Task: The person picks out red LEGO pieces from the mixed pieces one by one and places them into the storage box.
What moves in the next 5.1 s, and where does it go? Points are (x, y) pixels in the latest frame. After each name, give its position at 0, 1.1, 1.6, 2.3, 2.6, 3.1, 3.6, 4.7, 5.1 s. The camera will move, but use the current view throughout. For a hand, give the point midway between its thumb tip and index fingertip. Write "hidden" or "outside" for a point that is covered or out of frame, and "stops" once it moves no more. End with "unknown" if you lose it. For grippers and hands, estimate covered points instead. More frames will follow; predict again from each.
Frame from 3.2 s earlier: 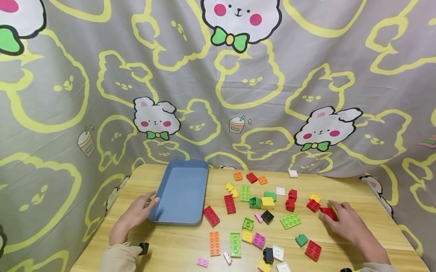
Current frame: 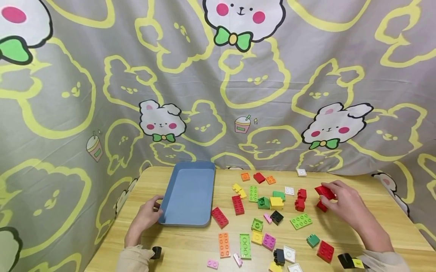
flat red square LEGO piece: (325, 193) (296, 184) (275, 179) (251, 178) (240, 178) (217, 181) (206, 186) (188, 202) (188, 206)
right hand: (324, 193) (294, 184) (273, 179) (248, 178) (237, 178) (215, 182) (205, 187) (189, 205) (189, 208)

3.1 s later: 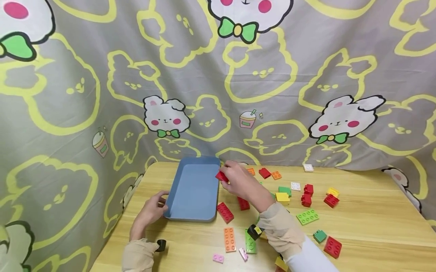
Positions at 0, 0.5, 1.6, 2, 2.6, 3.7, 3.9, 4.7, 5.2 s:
flat red square LEGO piece: (222, 177) (211, 182) (194, 198) (194, 201) stops
right hand: (220, 178) (210, 183) (194, 201) (194, 204) (201, 190) (258, 200) (270, 204) (318, 226) (329, 240)

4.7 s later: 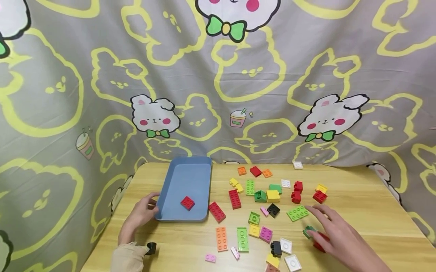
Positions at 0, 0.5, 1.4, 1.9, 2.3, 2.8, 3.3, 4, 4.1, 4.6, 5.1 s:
red rectangular LEGO brick: (320, 242) (320, 242) (322, 242) (322, 242) (323, 243) (323, 235) (302, 217) (274, 195) (272, 193) (259, 185) (240, 182)
right hand: (307, 223) (318, 235) (318, 244) (317, 244) (319, 245) (319, 236) (298, 218) (269, 197) (267, 196) (255, 186) (236, 184)

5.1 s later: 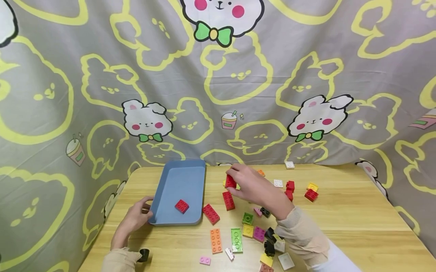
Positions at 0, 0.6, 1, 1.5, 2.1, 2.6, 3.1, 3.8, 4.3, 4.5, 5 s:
red rectangular LEGO brick: (231, 182) (206, 182) (197, 183) (185, 187) (188, 193) (196, 200) stops
right hand: (228, 185) (203, 184) (194, 186) (182, 190) (186, 196) (186, 195) (192, 190) (229, 184) (269, 179) (291, 176) (313, 187)

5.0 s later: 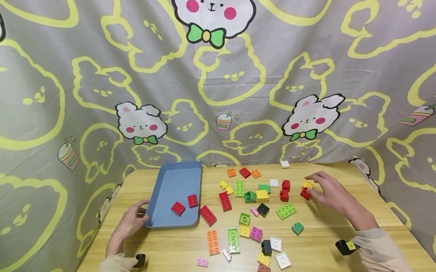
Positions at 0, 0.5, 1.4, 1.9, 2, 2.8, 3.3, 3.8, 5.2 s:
red square LEGO brick: (306, 194) (306, 194) (306, 192) (306, 190) (306, 190) (297, 183) (280, 180) (260, 176) (200, 186)
right hand: (308, 186) (307, 192) (304, 193) (305, 191) (305, 191) (295, 183) (278, 181) (256, 178) (197, 189)

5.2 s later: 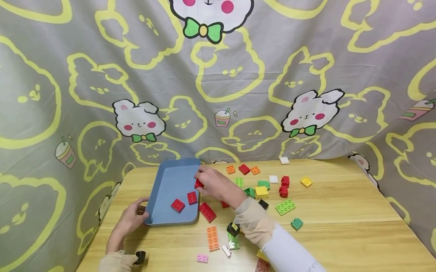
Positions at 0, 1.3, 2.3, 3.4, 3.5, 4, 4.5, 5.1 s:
red square LEGO brick: (199, 184) (178, 192) stops
right hand: (196, 186) (176, 194) (176, 188) (213, 195) (217, 194) (254, 188) (280, 178) (283, 179)

